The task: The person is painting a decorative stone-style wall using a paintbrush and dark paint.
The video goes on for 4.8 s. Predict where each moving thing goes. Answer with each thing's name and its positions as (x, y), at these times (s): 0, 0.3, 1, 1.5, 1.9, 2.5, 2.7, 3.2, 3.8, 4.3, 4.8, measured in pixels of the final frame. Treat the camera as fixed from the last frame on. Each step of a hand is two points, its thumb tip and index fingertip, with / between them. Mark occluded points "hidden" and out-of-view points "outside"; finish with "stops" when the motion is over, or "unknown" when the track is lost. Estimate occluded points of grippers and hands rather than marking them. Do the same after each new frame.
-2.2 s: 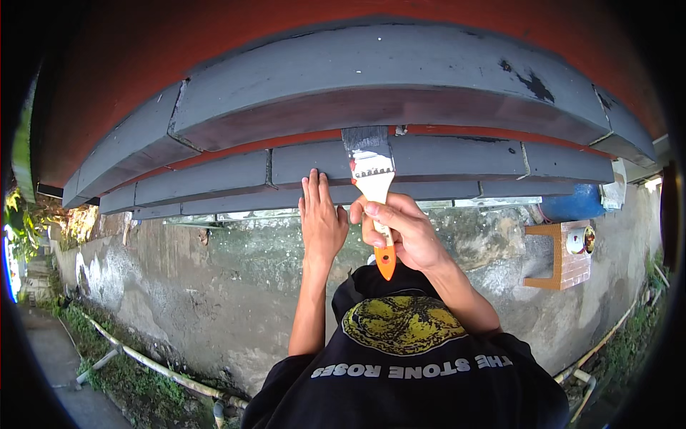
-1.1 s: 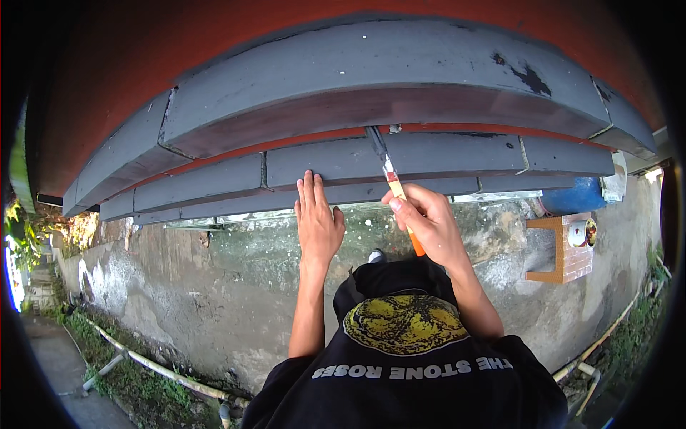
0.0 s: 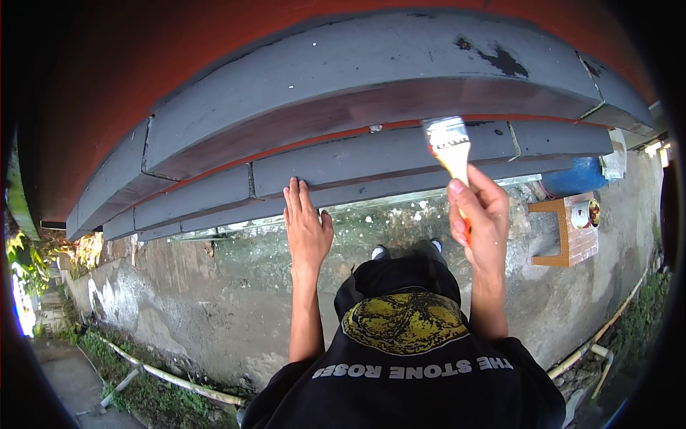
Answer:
paintbrush with orange-tipped handle: (454, 165) (429, 172) (415, 184) (494, 168) (452, 148) (502, 136) (560, 154) (553, 159) (494, 332) (475, 355) (519, 341)
left hand: (319, 215)/(300, 184) (319, 215)/(299, 183) (319, 214)/(300, 184) (319, 215)/(299, 184) (319, 214)/(299, 183) (315, 207)/(297, 183) (314, 206)/(296, 183) (299, 191)/(293, 185) (430, 244)/(424, 244) (470, 234)/(467, 238) (522, 213)/(517, 214)
right hand: (454, 183)/(445, 161) (432, 193)/(420, 171) (427, 208)/(406, 183) (503, 165)/(479, 174) (465, 148)/(449, 166) (515, 132)/(502, 151) (566, 144)/(550, 155) (564, 157)/(546, 166) (492, 330)/(488, 332) (473, 357)/(468, 356) (520, 342)/(514, 344)

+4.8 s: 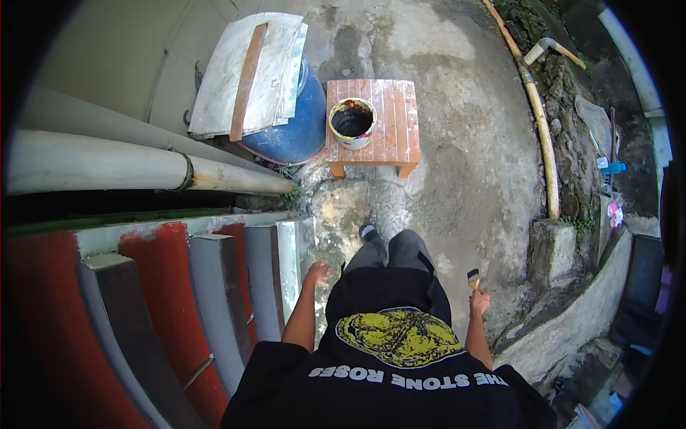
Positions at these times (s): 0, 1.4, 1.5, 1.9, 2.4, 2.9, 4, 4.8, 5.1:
paintbrush with orange-tipped handle: (475, 285) (345, 129) (345, 129) (351, 126) (355, 114) (349, 128) (350, 125) (358, 115) (351, 123)
left hand: (329, 265)/(331, 268) (336, 144)/(340, 149) (336, 144)/(340, 150) (337, 142)/(339, 146) stops
right hand: (476, 288)/(475, 291) (347, 129)/(348, 127) (347, 128)/(348, 128) (355, 120)/(356, 122) (360, 113)/(359, 115) (359, 130)/(352, 127) (355, 122)/(354, 123) (361, 113)/(361, 114) (356, 121)/(355, 121)

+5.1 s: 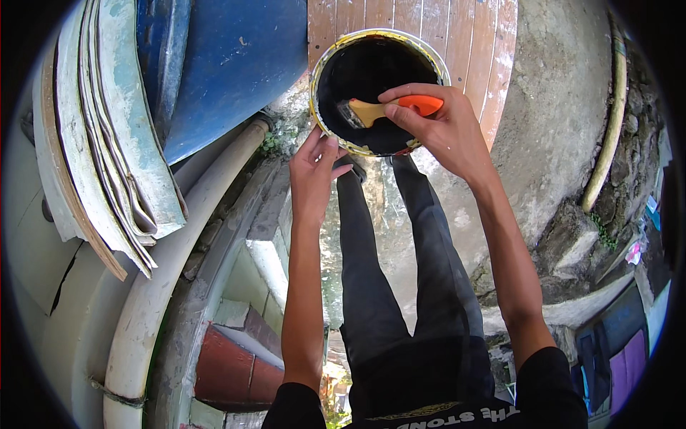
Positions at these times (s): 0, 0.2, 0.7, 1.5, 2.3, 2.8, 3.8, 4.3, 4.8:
paintbrush with orange-tipped handle: (377, 110) (378, 115) (365, 110) (373, 114) (459, 116) (454, 191) (330, 362) (339, 380) (337, 387)
left hand: (333, 137)/(329, 125) (335, 136)/(333, 125) (334, 138)/(328, 125) (333, 139)/(322, 123) (322, 173)/(314, 157) (377, 298)/(381, 297) (425, 318)/(426, 310) (416, 341)/(417, 336) (418, 344)/(419, 339)
right hand: (394, 113)/(389, 102) (394, 103)/(387, 99) (375, 104)/(375, 98) (376, 98)/(390, 112) (523, 129)/(502, 136) (505, 202)/(491, 198) (344, 362)/(339, 359) (346, 381)/(344, 378) (347, 387)/(343, 385)

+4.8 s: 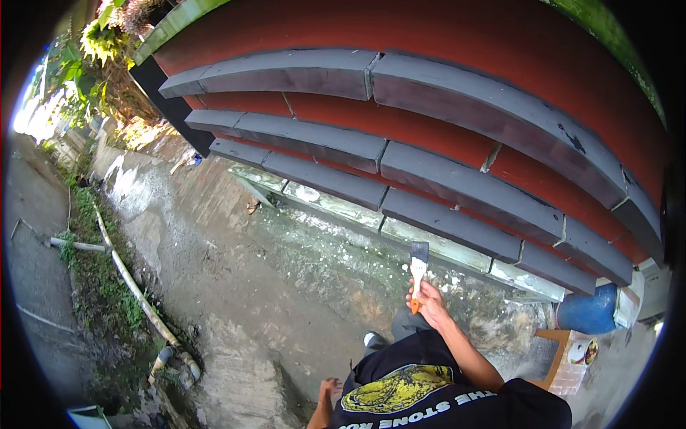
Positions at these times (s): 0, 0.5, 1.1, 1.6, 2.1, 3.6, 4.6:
paintbrush with orange-tipped handle: (417, 275) (387, 217) (357, 146) (363, 129) (314, 128) (321, 115) (346, 132)
left hand: (339, 378)/(341, 377) (299, 276)/(301, 274) (276, 144)/(278, 137) stops
right hand: (415, 294)/(410, 284) (381, 233)/(381, 220) (337, 159)/(349, 146) (342, 132)/(360, 125) (298, 135)/(309, 126) (305, 120)/(316, 111) (330, 137)/(341, 127)

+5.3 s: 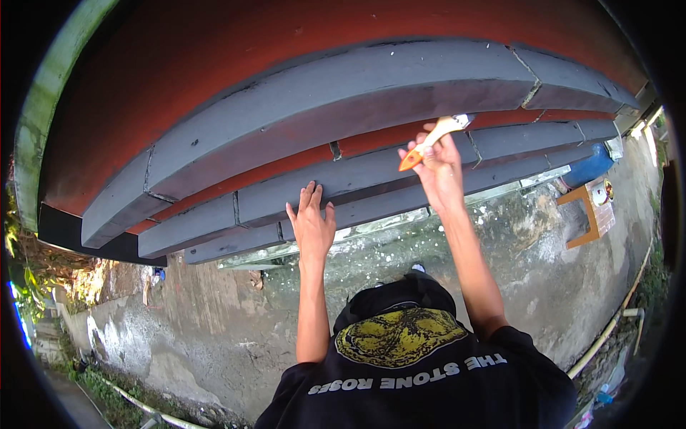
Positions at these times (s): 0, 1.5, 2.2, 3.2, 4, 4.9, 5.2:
paintbrush with orange-tipped handle: (439, 132) (343, 173) (458, 147) (447, 149) (359, 191) (295, 160) (260, 198)
left hand: (327, 207)/(318, 189) (327, 211)/(318, 188) (328, 211)/(317, 189) (329, 212)/(318, 188) (371, 199)/(364, 188) (301, 154)/(295, 154) (266, 184)/(273, 198)
right hand: (423, 152)/(423, 130) (358, 192)/(346, 174) (450, 148)/(454, 134) (442, 153)/(445, 136) (357, 220)/(355, 207) (390, 191)/(382, 181) (424, 169)/(418, 154)

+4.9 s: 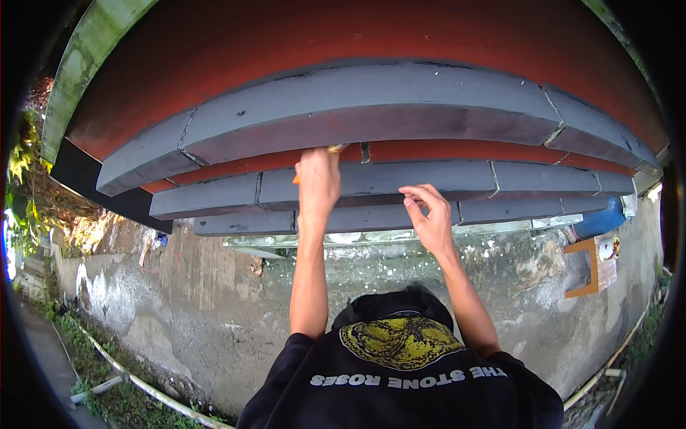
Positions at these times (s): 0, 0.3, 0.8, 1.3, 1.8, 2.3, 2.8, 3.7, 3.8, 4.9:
paintbrush with orange-tipped handle: (327, 153) (285, 182) (407, 170) (384, 160) (340, 154) (253, 176) (265, 181) (382, 184) (372, 185) (440, 180)
left hand: (334, 149)/(328, 148) (294, 170)/(298, 185) (421, 168)/(419, 183) (395, 148)/(400, 166) (344, 153)/(338, 148) (254, 161)/(264, 173) (273, 167)/(280, 179) (386, 174)/(386, 188) (377, 173)/(377, 187) (446, 179)/(441, 194)
right hand: (409, 201)/(404, 190) (444, 187)/(441, 172) (439, 198)/(438, 177) (435, 199)/(436, 180) (435, 199)/(434, 182) (436, 199)/(435, 182) (437, 199)/(436, 182) (436, 202)/(436, 184) (436, 202)/(436, 185) (437, 214)/(433, 194)

